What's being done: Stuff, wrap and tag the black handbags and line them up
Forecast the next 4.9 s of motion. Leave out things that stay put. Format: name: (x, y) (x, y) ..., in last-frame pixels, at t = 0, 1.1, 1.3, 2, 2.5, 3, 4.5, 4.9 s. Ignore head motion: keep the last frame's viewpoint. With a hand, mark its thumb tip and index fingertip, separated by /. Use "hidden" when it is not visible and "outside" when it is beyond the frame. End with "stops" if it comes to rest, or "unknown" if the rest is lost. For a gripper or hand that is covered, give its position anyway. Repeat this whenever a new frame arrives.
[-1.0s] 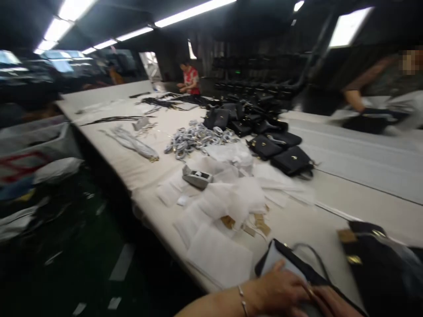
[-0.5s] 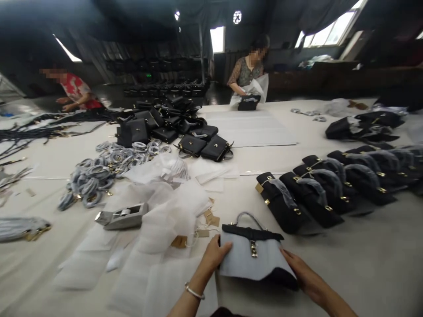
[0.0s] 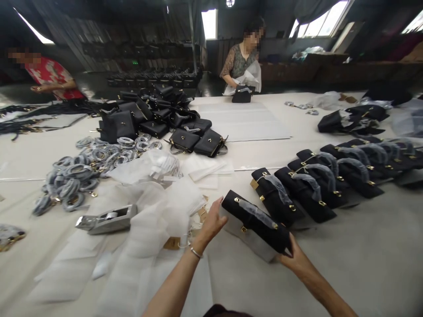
black handbag with white foam wrap: (256, 227) (263, 214) (260, 221) (252, 234) (269, 241) (269, 241) (272, 233) (272, 232)
brown paper hang tag: hidden (207, 217) (209, 217) (208, 238) (211, 254) (206, 251) (247, 246) (248, 243)
left hand: (224, 216)/(223, 197) (201, 225)/(200, 220) (203, 220)/(202, 218) (207, 220)/(206, 215) (213, 232)/(215, 221) (206, 238)/(209, 226) (259, 218)/(267, 220) (258, 218)/(259, 222)
right hand: (276, 248)/(283, 224) (273, 207)/(275, 204) (275, 217)/(270, 208) (257, 236)/(255, 219) (214, 245)/(212, 243) (202, 254)/(208, 255) (259, 229)/(259, 228) (255, 228)/(255, 224)

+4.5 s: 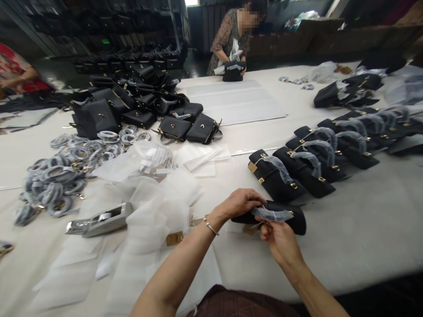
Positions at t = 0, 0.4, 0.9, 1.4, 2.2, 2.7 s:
black handbag with white foam wrap: (276, 217) (277, 217) (267, 216) stops
brown paper hang tag: (250, 229) (250, 227) (250, 223) (249, 220) (242, 216) (224, 198)
left hand: (260, 203)/(268, 204) (259, 203)/(260, 206) (244, 204)/(240, 205) (242, 221)/(239, 223) (240, 220)/(238, 214) (225, 196)/(220, 193)
right hand: (262, 213)/(261, 212) (258, 213)/(257, 209) (253, 227)/(253, 228) (253, 220)/(254, 220) (252, 219)/(251, 216) (278, 228)/(278, 223)

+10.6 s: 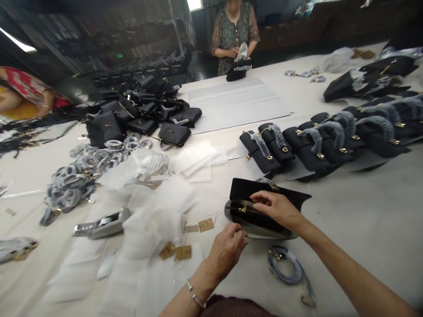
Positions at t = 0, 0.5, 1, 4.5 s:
black handbag with gold clasp: (264, 210) (266, 208) (268, 215) (274, 219)
left hand: (244, 240)/(247, 236) (246, 226)/(242, 225) (241, 218)/(248, 216) (244, 221)/(246, 223)
right hand: (256, 202)/(252, 195) (246, 214)/(248, 216) (301, 224)/(293, 223) (270, 228)/(266, 228)

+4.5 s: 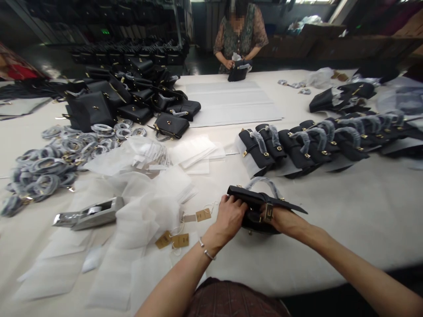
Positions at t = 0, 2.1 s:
left hand: (244, 209)/(245, 211) (272, 216)/(273, 215)
right hand: (265, 215)/(261, 216) (277, 217)/(270, 212)

